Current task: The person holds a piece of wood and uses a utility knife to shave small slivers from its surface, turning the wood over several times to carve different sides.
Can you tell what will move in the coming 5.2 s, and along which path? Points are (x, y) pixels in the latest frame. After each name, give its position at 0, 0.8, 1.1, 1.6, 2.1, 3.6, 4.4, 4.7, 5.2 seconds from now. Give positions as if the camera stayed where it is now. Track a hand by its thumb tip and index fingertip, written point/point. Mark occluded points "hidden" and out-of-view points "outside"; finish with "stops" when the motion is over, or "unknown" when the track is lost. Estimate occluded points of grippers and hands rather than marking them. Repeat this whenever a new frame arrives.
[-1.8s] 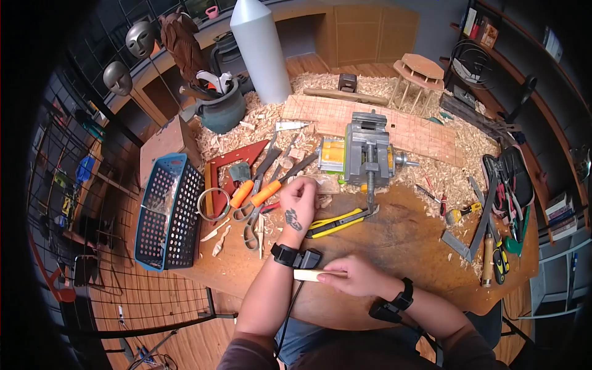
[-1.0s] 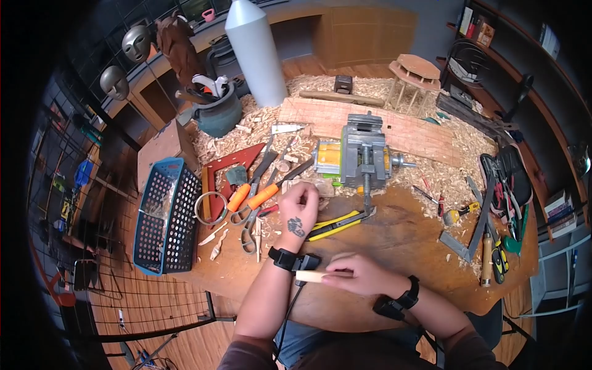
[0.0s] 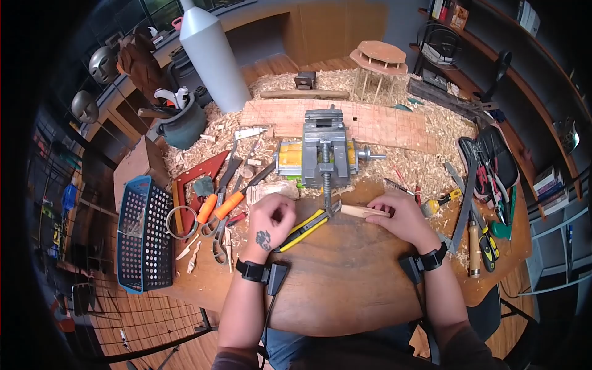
small tapered piece of light wood: (364, 213) (363, 221) (365, 215) (373, 205) (356, 229) (368, 243) (355, 245) stops
yellow and black utility knife: (303, 229) (299, 234) (302, 230) (300, 225) (299, 225) (301, 222) stops
left hand: (293, 206)/(289, 207) (300, 240)/(306, 229) (301, 237)/(306, 226) (302, 232)/(306, 220) (300, 231)/(304, 219) (302, 228)/(303, 218) (299, 225)/(301, 214) stops
right hand: (370, 218)/(371, 209) (363, 220)/(366, 201) (366, 213)/(369, 196) (377, 206)/(381, 193) (362, 218)/(364, 202) (358, 242)/(357, 224) (356, 232)/(348, 215) (356, 233)/(349, 217) (360, 226)/(350, 217)

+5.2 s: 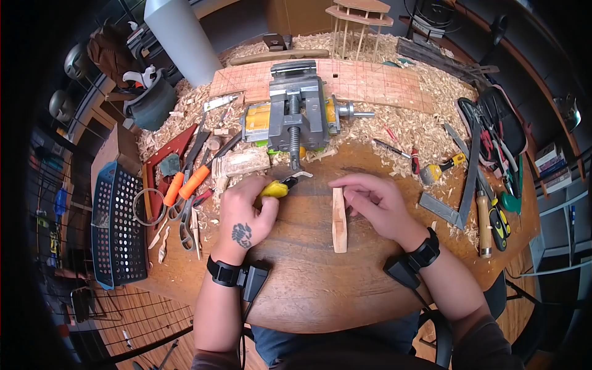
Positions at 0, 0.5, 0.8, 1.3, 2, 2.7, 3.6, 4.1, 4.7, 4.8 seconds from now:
small tapered piece of light wood: (339, 219) (341, 220) (342, 221) (348, 221) (350, 224) (346, 228) (343, 232) (343, 232) (337, 229) (332, 226)
right hand: (343, 196)/(331, 185) (344, 202)/(331, 185) (345, 201)/(332, 186) (354, 197)/(343, 189) (353, 197)/(337, 188) (343, 198)/(333, 198) (335, 208)/(332, 197) (335, 210)/(334, 200) (335, 208)/(339, 201) (337, 207)/(340, 196)

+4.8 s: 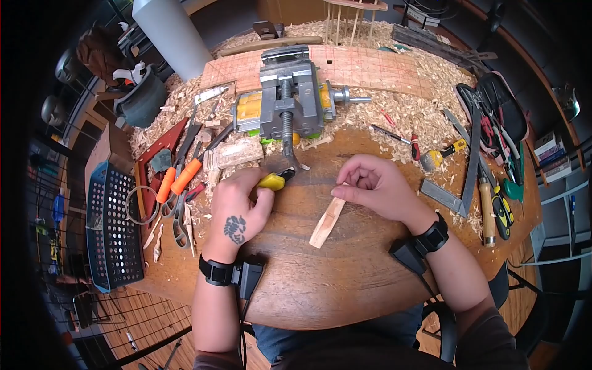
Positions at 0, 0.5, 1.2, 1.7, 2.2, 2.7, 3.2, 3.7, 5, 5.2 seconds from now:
small tapered piece of light wood: (330, 216) (336, 191) (343, 186) (354, 177) (351, 176) (353, 180) (345, 176) (339, 174) (345, 178) (346, 178)
yellow and black utility knife: (265, 184) (266, 192) (259, 203) (281, 193) (281, 197) (275, 188) (275, 201) (280, 200) (298, 199) (298, 199)
left hand: (263, 188)/(265, 176) (272, 197)/(271, 185) (285, 206)/(276, 192) (308, 198)/(295, 187) (306, 200)/(301, 163) (296, 184)/(280, 161) (295, 202)/(282, 192) (309, 202)/(289, 200) (318, 207)/(327, 187) (320, 207)/(328, 187)
right hand: (334, 196)/(337, 185) (351, 164)/(349, 141) (342, 185)/(336, 164) (358, 159)/(347, 153) (359, 157)/(343, 153) (354, 160)/(340, 157) (350, 155)/(338, 154) (337, 164)/(328, 154) (341, 165)/(335, 165) (341, 165)/(335, 164)

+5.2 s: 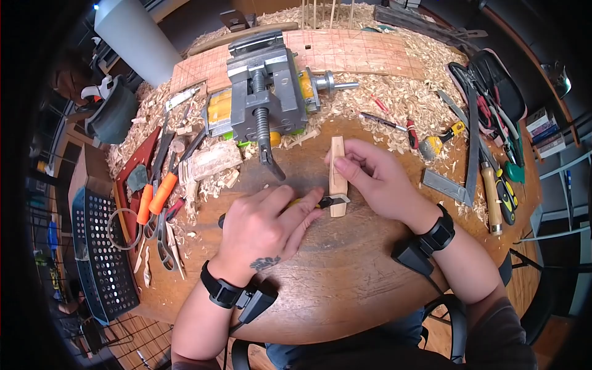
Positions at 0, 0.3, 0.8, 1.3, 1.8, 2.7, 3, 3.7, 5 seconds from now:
yellow and black utility knife: (287, 208) (285, 210) (287, 219) (287, 208) (286, 210) (287, 222) (286, 221) (289, 213) (288, 224)
left hand: (312, 214)/(320, 191) (313, 216)/(321, 193) (317, 225)/(323, 207) (313, 215)/(320, 192) (315, 215)/(322, 194) (322, 225)/(322, 210) (318, 224)/(322, 209) (316, 215)/(323, 194) (318, 227)/(321, 209)

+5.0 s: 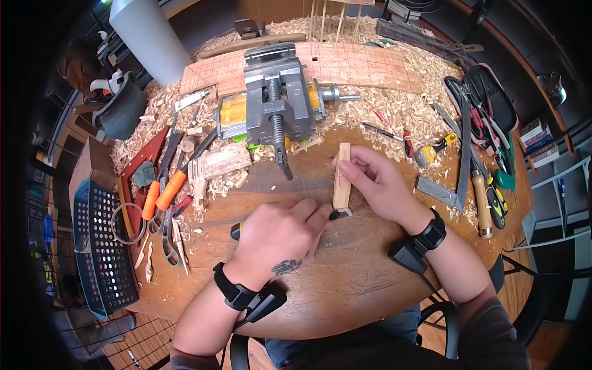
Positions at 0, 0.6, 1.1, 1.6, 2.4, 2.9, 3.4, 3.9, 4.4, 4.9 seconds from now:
yellow and black utility knife: (294, 222) (297, 217) (299, 226) (298, 216) (300, 216) (299, 216) (298, 222) (297, 223) (286, 209) (296, 208)
left hand: (321, 226)/(325, 209) (323, 219)/(326, 199) (324, 227)/(327, 209) (322, 216)/(328, 196) (325, 215)/(330, 197) (324, 219)/(329, 199) (321, 224)/(323, 205) (323, 227)/(321, 209) (309, 216)/(308, 202) (317, 212)/(309, 197)

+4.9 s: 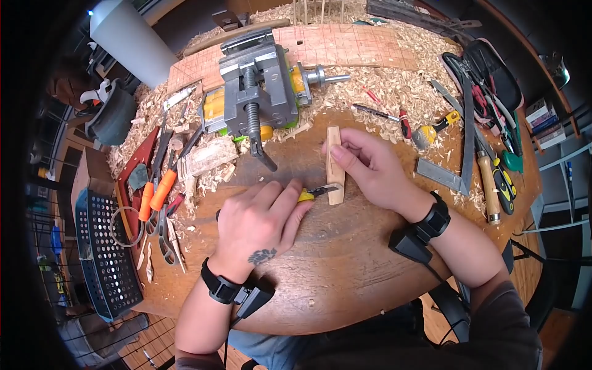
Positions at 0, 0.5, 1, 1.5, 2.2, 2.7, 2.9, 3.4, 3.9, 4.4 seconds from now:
yellow and black utility knife: (282, 200) (286, 204) (286, 215) (281, 203) (285, 214) (283, 209) (281, 203) (288, 216) (285, 209) (288, 207)
left hand: (305, 203)/(296, 187) (311, 206)/(300, 195) (310, 218)/(295, 211) (306, 205)/(287, 201) (306, 216)/(291, 210) (312, 210)/(291, 210) (308, 204)/(291, 202) (313, 214)/(298, 213) (315, 207)/(296, 208) (314, 208)/(298, 208)

